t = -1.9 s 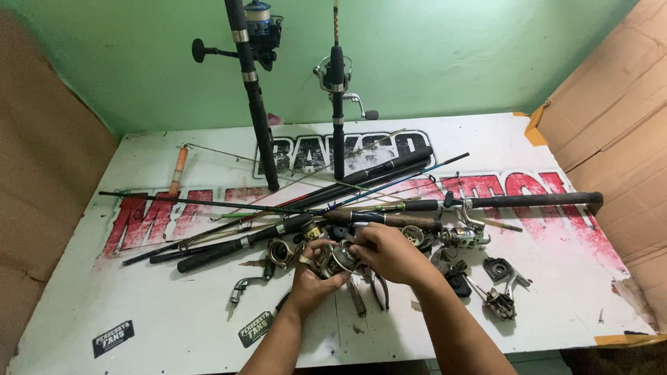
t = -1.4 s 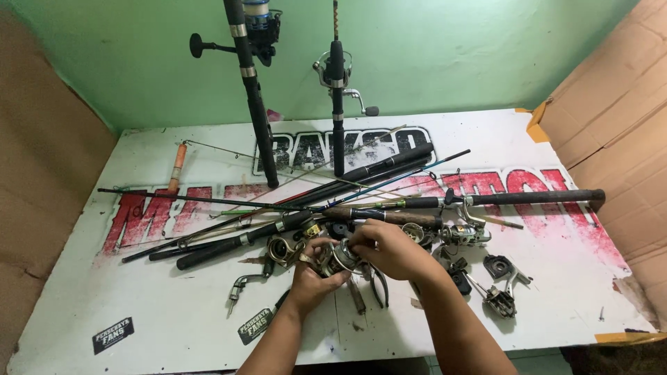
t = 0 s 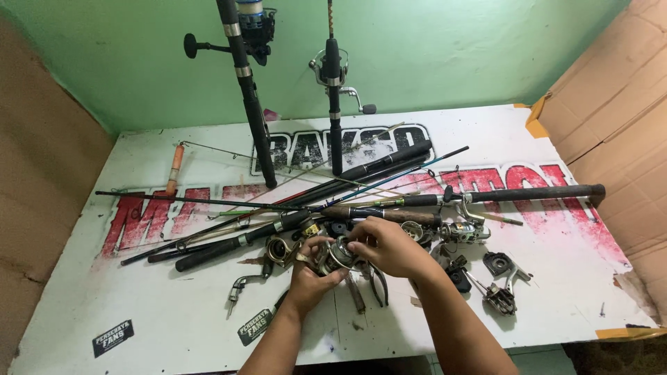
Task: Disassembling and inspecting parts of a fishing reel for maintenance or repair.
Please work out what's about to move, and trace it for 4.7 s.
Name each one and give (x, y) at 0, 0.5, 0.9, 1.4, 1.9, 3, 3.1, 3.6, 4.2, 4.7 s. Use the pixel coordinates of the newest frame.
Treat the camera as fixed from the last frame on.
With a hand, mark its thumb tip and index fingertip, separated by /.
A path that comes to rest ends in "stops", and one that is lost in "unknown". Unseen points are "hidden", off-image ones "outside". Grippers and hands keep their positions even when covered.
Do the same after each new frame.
silver spinning reel body: (325, 257) (325, 258) (327, 245) stops
silver and black reel spool: (343, 252) (344, 254) (351, 244) stops
left hand: (346, 273)/(334, 243) (344, 273)/(331, 237) (333, 261)/(331, 226) (331, 246)/(327, 216) (334, 249)/(327, 225) stops
right hand: (350, 248)/(349, 240) (352, 248)/(355, 241) (360, 239)/(359, 236) (362, 241)/(361, 234) (361, 244)/(361, 235) (363, 243)/(365, 240) (362, 247)/(363, 240) (362, 242)/(365, 241) (361, 243)/(367, 245) (361, 245)/(361, 238)

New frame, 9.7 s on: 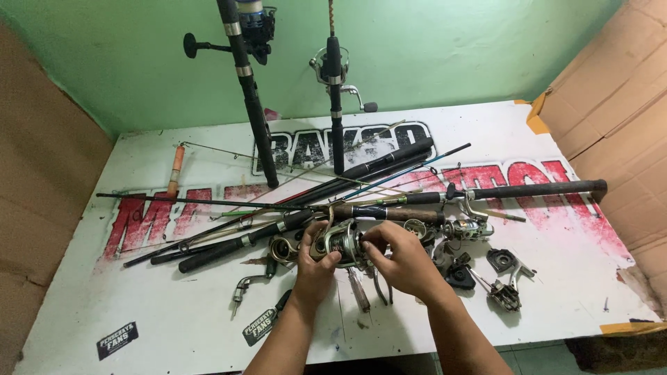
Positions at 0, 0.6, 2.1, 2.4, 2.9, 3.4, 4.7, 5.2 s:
silver spinning reel body: (330, 244) (332, 243) (334, 256) (332, 254) (335, 258) (336, 263) (333, 257) (334, 256)
silver and black reel spool: (352, 245) (354, 243) (353, 253) (352, 249) (355, 253) (356, 258) (355, 249) (354, 249)
left hand: (337, 254)/(327, 223) (339, 255)/(329, 223) (358, 273)/(340, 241) (355, 271)/(338, 240) (358, 276)/(340, 244) (361, 280)/(342, 247) (360, 272)/(339, 242) (359, 271)/(339, 242)
right hand: (366, 245)/(367, 238) (367, 245)/(368, 237) (364, 251)/(366, 242) (362, 248)/(367, 243) (364, 251)/(367, 245) (366, 261)/(366, 251) (365, 251)/(371, 248) (365, 252)/(364, 242)

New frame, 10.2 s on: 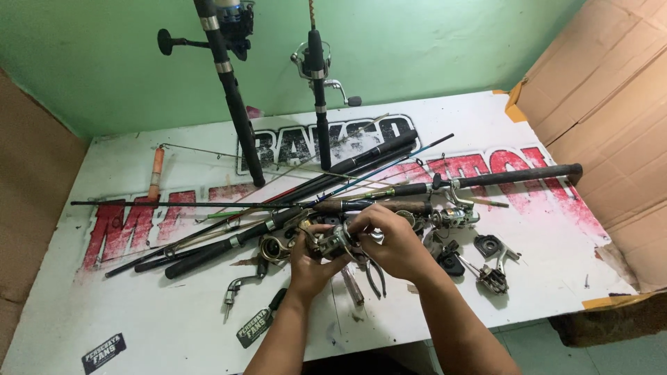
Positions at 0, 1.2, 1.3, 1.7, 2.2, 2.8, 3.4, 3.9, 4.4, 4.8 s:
silver spinning reel body: (326, 245) (325, 253) (325, 254) (324, 251) (307, 243) (305, 247) (304, 241) (319, 259) (312, 252) (329, 236)
silver and black reel spool: (345, 237) (343, 250) (344, 251) (341, 249) (319, 238) (317, 240) (313, 237) (341, 258) (382, 227) (396, 226)
left hand: (351, 258)/(332, 229) (350, 269)/(330, 240) (351, 269)/(332, 242) (348, 266)/(328, 240) (327, 257)/(305, 236) (323, 259)/(301, 237) (316, 256)/(298, 234) (338, 280)/(320, 244) (325, 272)/(309, 247) (332, 243)/(318, 233)
right hand: (359, 239)/(352, 230) (357, 250)/(350, 235) (355, 244)/(352, 233) (354, 243)/(354, 232) (388, 249)/(388, 241) (383, 261)/(383, 257) (389, 268)/(388, 261) (367, 261)/(372, 230) (387, 238)/(384, 212) (409, 232)/(405, 210)

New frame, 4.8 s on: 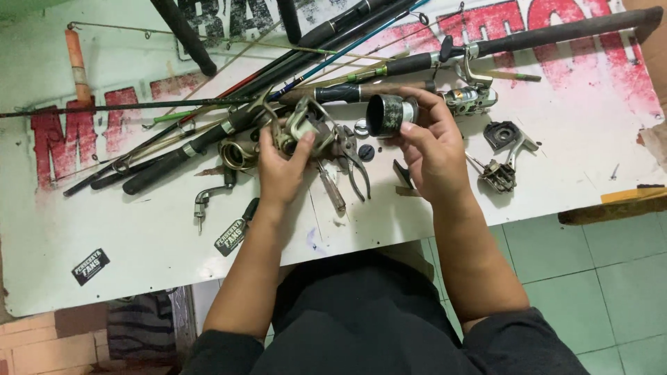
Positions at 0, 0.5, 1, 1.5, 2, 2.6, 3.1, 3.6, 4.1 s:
silver spinning reel body: (302, 129) (306, 128) (252, 143) stops
silver and black reel spool: (391, 116) (370, 130) (342, 145) (289, 131) (295, 152) (303, 160) (299, 156) (295, 154) (305, 164)
small gray cleaning rag: (433, 142) (433, 142) (433, 142) (411, 131) (399, 136) (328, 143) (323, 162) (311, 159) (331, 152)
left hand: (308, 136)/(291, 122) (312, 138)/(271, 120) (317, 156)/(291, 118) (314, 155)/(291, 109) (284, 177)/(301, 122) (320, 186)/(310, 139) (313, 177)/(300, 134) (296, 174)/(294, 128) (315, 188)/(312, 142)
right hand: (408, 126)/(407, 89) (384, 141)/(383, 107) (358, 156)/(354, 126) (397, 155)/(399, 136) (415, 139)/(422, 129) (330, 177)/(323, 175) (312, 186)/(305, 170) (311, 179)/(301, 167) (329, 164)/(327, 146)

